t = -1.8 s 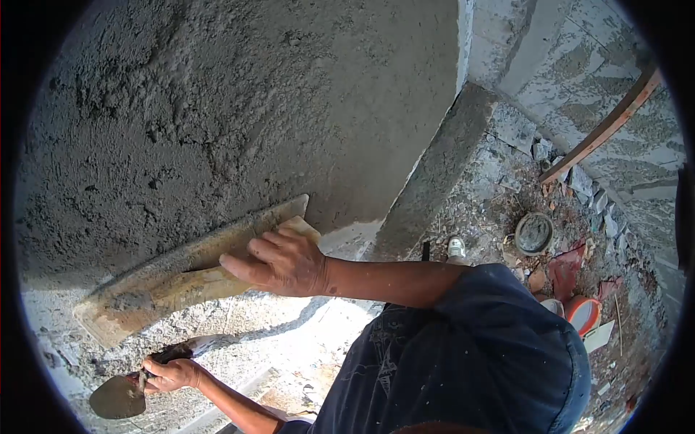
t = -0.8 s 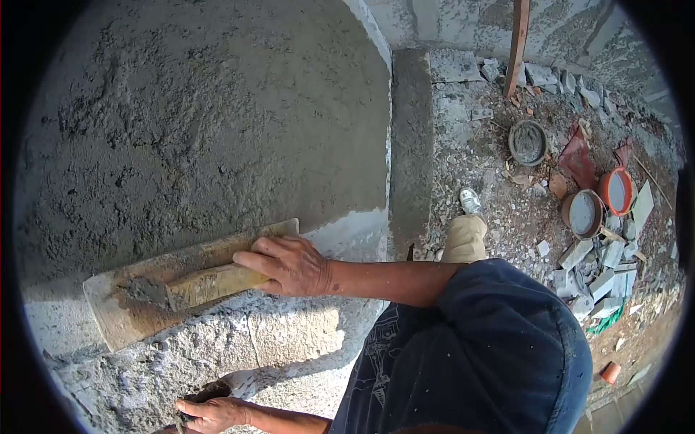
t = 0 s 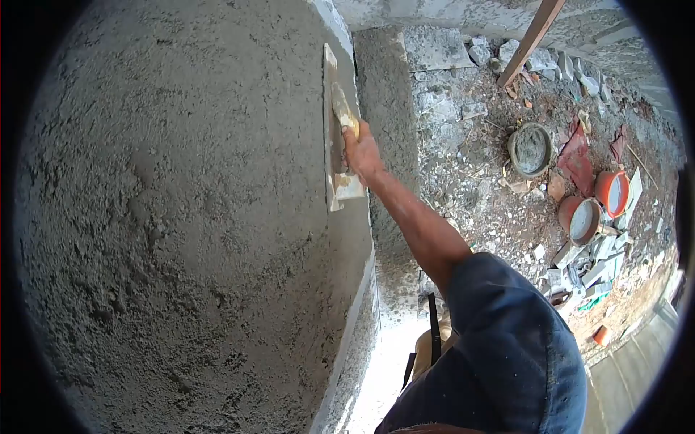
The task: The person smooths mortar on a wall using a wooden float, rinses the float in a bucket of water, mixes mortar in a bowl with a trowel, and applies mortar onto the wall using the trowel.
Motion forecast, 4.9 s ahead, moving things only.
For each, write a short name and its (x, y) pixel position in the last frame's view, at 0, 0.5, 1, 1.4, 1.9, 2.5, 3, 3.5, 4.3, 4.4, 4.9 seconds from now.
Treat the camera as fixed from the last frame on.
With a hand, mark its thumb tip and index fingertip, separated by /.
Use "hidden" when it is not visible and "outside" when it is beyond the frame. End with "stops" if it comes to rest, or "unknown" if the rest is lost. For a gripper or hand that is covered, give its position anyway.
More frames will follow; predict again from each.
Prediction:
wooden plastering float: (341, 128) (341, 151) (341, 176) (342, 196) (305, 278) (296, 337) (287, 399) outside outside outside (502, 331)
steel trowel with black handle: hidden hidden hidden hidden outside outside outside outside outside outside (577, 316)

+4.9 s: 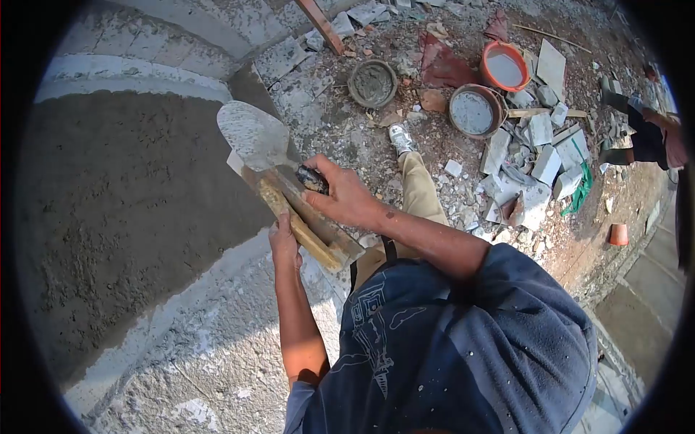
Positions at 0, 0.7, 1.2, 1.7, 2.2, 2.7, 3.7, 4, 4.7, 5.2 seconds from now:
wooden plastering float: (291, 215) (349, 159) (349, 164) (341, 155) (468, 82) (470, 94) stops
steel trowel with black handle: (271, 152) (379, 81) (377, 93) stops
small gray cup: hidden hidden hidden hidden hidden (503, 72) (508, 74) (493, 63) (399, 89) (516, 70)
left hand: (283, 208)/(292, 212) (340, 151)/(345, 159) (346, 160)/(345, 166) (344, 157)/(339, 159) (472, 89)/(470, 104) (407, 106)/(405, 120) (402, 130)/(402, 141) (395, 154)/(397, 162) (387, 163)/(390, 171) (403, 124)/(404, 135)
right hand: (309, 193)/(312, 171) (383, 87)/(382, 85) (448, 150)/(450, 152) (478, 222)/(478, 225) (473, 97)/(479, 85) (497, 72)/(507, 69) (509, 66)/(508, 74) (486, 66)/(488, 64) (404, 83)/(406, 80) (505, 62)/(511, 65)

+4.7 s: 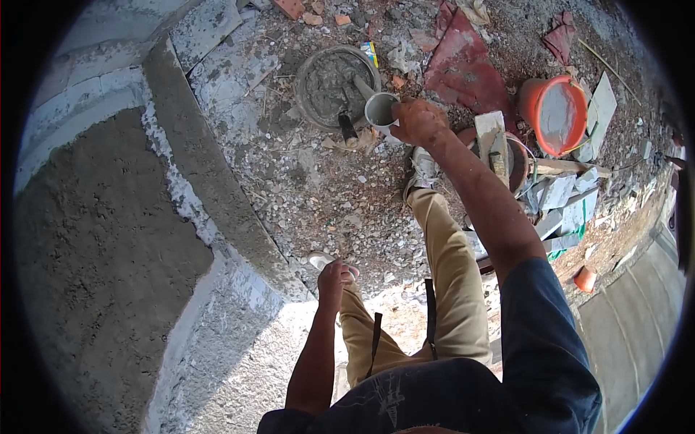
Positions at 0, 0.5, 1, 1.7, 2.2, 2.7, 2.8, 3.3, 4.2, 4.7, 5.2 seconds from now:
steel trowel with black handle: (342, 111) (342, 111) (342, 111) (359, 76) (327, 72) (371, 59) (372, 61) (359, 118) (339, 71) (369, 85) (339, 120)
small gray cup: (382, 111) (575, 129) (560, 119) stops
left hand: (338, 262)/(341, 259) (372, 210)/(372, 211) (380, 230)/(379, 232) (333, 299)/(302, 298) (303, 270)/(278, 268) (285, 260)/(265, 261) (285, 259)/(265, 259) (281, 255)/(261, 256) (271, 245)/(252, 246) (265, 239)/(247, 240) (262, 236)/(244, 236)
right hand: (392, 126)/(399, 114) (574, 136)/(578, 139) (408, 150)/(418, 134) (373, 82)/(372, 76) (337, 109)/(339, 85) (394, 84)/(387, 67) (394, 79)/(392, 66) (365, 150)/(378, 141) (344, 106)/(350, 90) (375, 117)/(382, 97) (339, 151)/(353, 147)

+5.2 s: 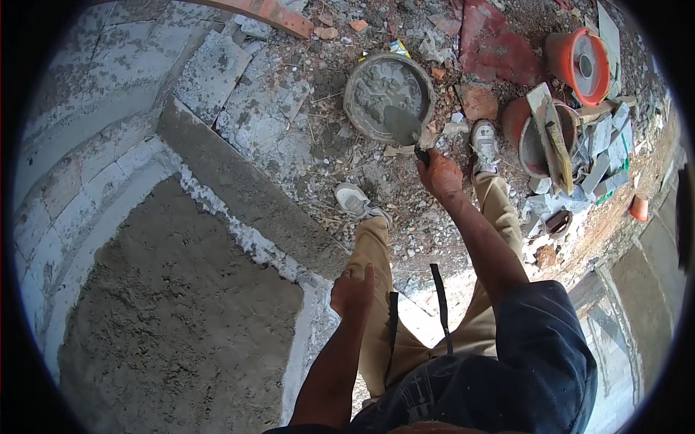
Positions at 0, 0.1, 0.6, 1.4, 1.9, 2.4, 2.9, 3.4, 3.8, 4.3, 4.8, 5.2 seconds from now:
steel trowel with black handle: (408, 132) (383, 131) (439, 130) (408, 116) (415, 107) (419, 117) (391, 110) (416, 85) (421, 113) (396, 110) (411, 92) (430, 118)
left hand: (372, 268)/(349, 271) (370, 267)/(347, 271) (371, 262)/(347, 267) (370, 262)/(344, 267) (382, 276)/(359, 280) (393, 274)/(370, 281) stops
right hand: (420, 164)/(429, 155) (386, 144)/(392, 146) (448, 137)/(458, 140) (424, 137)/(423, 129) (427, 144)/(429, 136) (427, 158)/(432, 141) (410, 126)/(399, 131) (430, 117)/(428, 107) (438, 149)/(440, 133) (413, 127)/(396, 131) (436, 121)/(429, 115) (442, 153)/(443, 139)

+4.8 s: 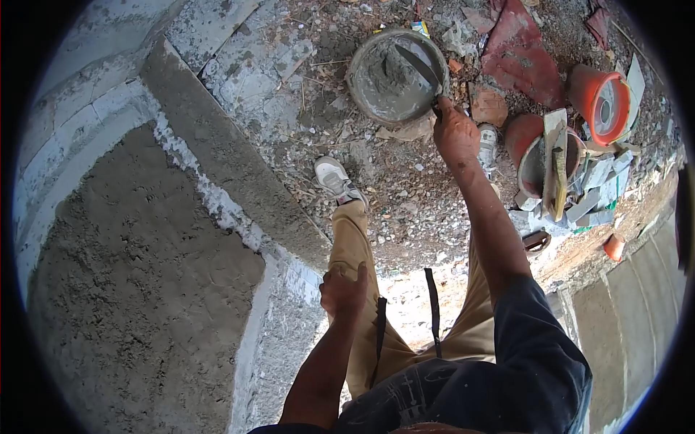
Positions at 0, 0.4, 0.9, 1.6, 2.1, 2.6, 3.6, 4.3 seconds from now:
steel trowel with black handle: (428, 78) (441, 110) (410, 94) (503, 73) (139, 145) (204, 198) (391, 90) (417, 72)
left hand: (364, 268)/(338, 271) (364, 267)/(337, 270) (364, 266)/(339, 269) (395, 298)/(358, 295) (320, 296)/(303, 293) (315, 300)/(300, 295) (344, 281)/(323, 279) (332, 283)/(311, 284)
right hand: (448, 116)/(442, 107) (444, 150)/(448, 136) (404, 127)/(407, 122) (505, 121)/(489, 86) (147, 188)/(153, 172) (232, 229)/(231, 209) (383, 107)/(395, 99) (413, 119)/(409, 96)

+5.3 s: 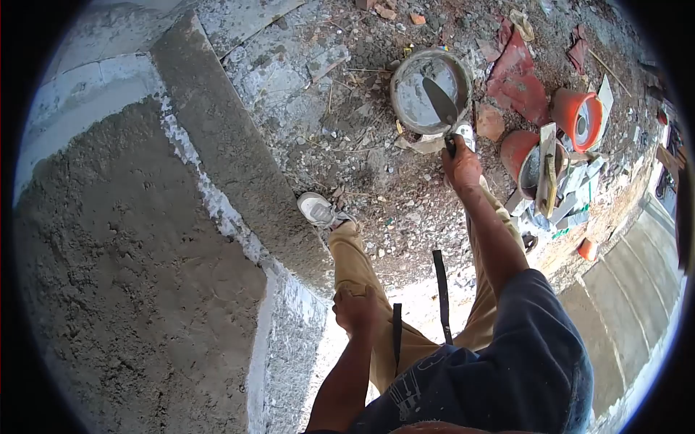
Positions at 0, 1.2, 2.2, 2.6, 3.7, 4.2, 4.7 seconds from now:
steel trowel with black handle: (445, 112) (438, 111) (366, 131) (434, 110) (305, 143) (306, 156) (418, 99)
left hand: (369, 289)/(343, 286) (373, 283)/(348, 286) (375, 289)/(349, 289) (379, 286)/(353, 285) (350, 291)/(326, 292) (344, 293)/(326, 294) (370, 285)/(344, 285)
right hand: (444, 148)/(452, 136) (435, 136)/(434, 133) (363, 181)/(368, 161) (425, 131)/(434, 124) (270, 195)/(278, 181) (313, 211)/(316, 190) (411, 116)/(419, 112)

